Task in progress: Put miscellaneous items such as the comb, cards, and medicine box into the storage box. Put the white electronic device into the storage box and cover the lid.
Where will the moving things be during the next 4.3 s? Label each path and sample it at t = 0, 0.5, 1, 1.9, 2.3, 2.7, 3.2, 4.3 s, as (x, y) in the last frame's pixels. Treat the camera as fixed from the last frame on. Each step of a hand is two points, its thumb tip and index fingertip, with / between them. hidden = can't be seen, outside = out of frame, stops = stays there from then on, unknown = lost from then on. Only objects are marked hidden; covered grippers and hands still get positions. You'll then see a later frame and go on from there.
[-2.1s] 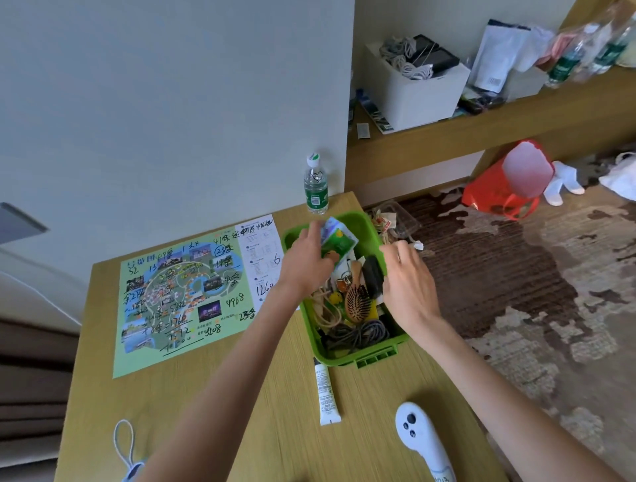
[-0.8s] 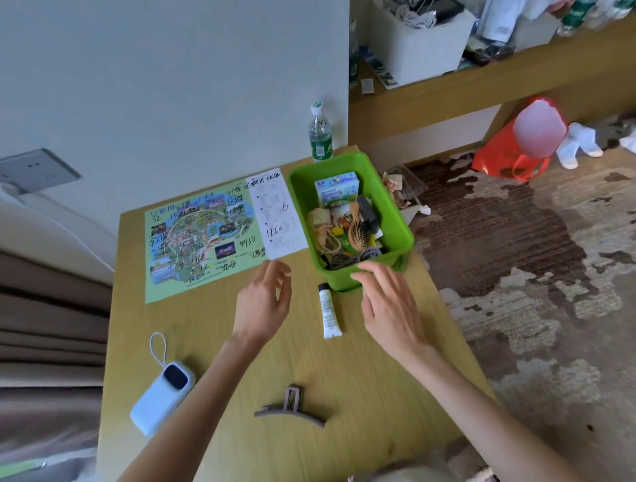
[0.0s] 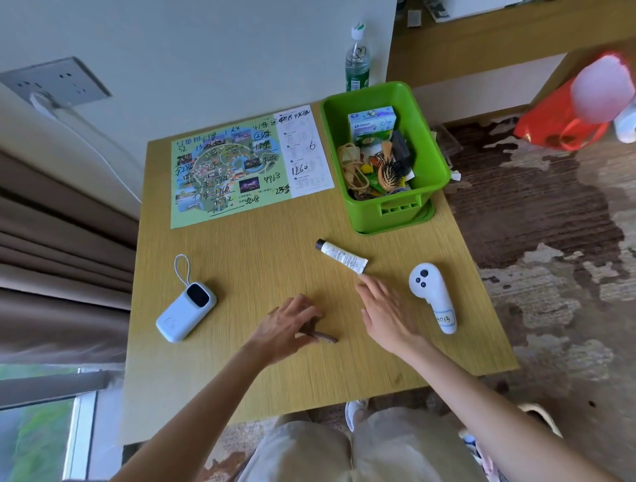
brown hair claw clip: (310, 329) (289, 274) (300, 169) (398, 173) (378, 184) stops
white tube with black cap: (342, 256) (334, 274) (357, 183) (391, 194) stops
white power bank with strap: (186, 312) (186, 312) (186, 312) (186, 312) (186, 312) (186, 312) (193, 308) (390, 112)
left hand: (319, 341)/(321, 312) (291, 281)/(283, 275) (303, 180)/(294, 186) (396, 176)/(386, 158) (364, 138)/(359, 131) (214, 238)/(207, 232) (202, 324)/(180, 299) (337, 152)/(325, 138)
right hand: (363, 306)/(358, 282) (348, 277)/(339, 265) (359, 198)/(372, 185) (431, 166)/(430, 139) (416, 170)/(414, 143) (303, 237)/(292, 220) (261, 286)/(257, 270) (414, 129)/(431, 119)

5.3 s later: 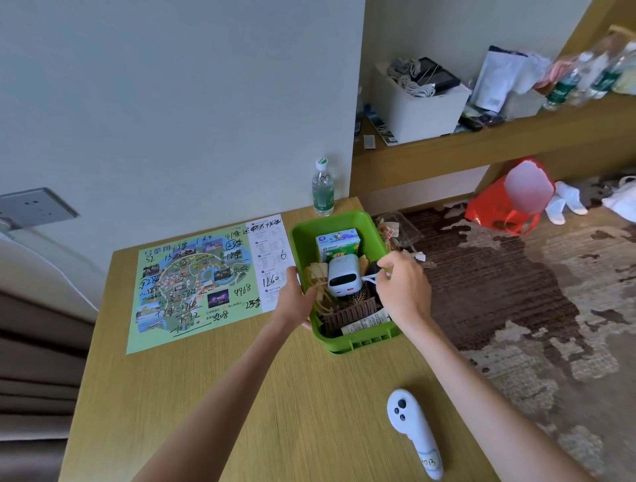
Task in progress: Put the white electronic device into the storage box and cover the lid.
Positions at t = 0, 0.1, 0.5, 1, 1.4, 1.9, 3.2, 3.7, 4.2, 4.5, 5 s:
white power bank with strap: (344, 274) (206, 338) (206, 338) (206, 338) (206, 338) (206, 338) (206, 338) hidden hidden hidden hidden
green storage box: (348, 282) (347, 282) (338, 282) (254, 311) (238, 327) (239, 326) (245, 362) (245, 403) (245, 403) (245, 403) (232, 397)
green plastic lid: (349, 298) (349, 298) (349, 298) (349, 298) (349, 298) (349, 297) (256, 298) (236, 367) (244, 355) (239, 354) (234, 355)
left hand: (313, 287)/(307, 274) (311, 287)/(307, 274) (296, 289)/(295, 275) (204, 321)/(200, 300) (191, 343)/(182, 327) (189, 341)/(175, 318) (198, 390)/(175, 379) (150, 351)/(151, 346) (160, 321)/(161, 312) (157, 322)/(165, 310) (159, 324)/(167, 311)
right hand: (385, 270)/(381, 264) (394, 270)/(398, 258) (390, 275)/(394, 282) (300, 310)/(303, 300) (275, 314)/(281, 311) (331, 359)/(334, 348) (324, 289)/(327, 297) (314, 352)/(305, 350) (320, 359)/(324, 358) (308, 368)/(325, 354) (305, 368)/(316, 342)

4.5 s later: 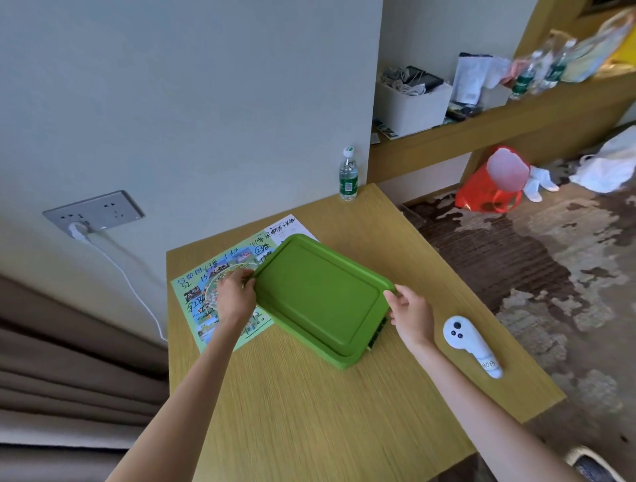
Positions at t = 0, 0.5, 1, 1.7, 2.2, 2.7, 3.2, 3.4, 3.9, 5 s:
green storage box: (320, 344) (316, 340) (314, 335) (336, 367) (335, 379) (337, 380) (333, 374) (311, 345) (252, 293) (208, 252)
green plastic lid: (322, 296) (318, 297) (321, 295) (332, 326) (329, 330) (332, 328) (328, 327) (304, 298) (241, 254) (199, 221)
left hand: (250, 279)/(251, 271) (251, 281)/(253, 272) (258, 272)/(263, 272) (264, 331)/(254, 349) (283, 319)/(267, 291) (269, 323)/(253, 306) (260, 327)/(257, 325) (234, 302)/(230, 301) (185, 270)/(178, 272) (146, 226)/(143, 228)
right hand: (386, 292)/(394, 284) (384, 292)/(387, 274) (380, 300)/(389, 302) (384, 293)/(387, 283) (369, 310)/(377, 279) (389, 308)/(399, 286) (385, 306)/(390, 311) (361, 275)/(365, 283) (286, 227)/(288, 233) (241, 206)/(247, 213)

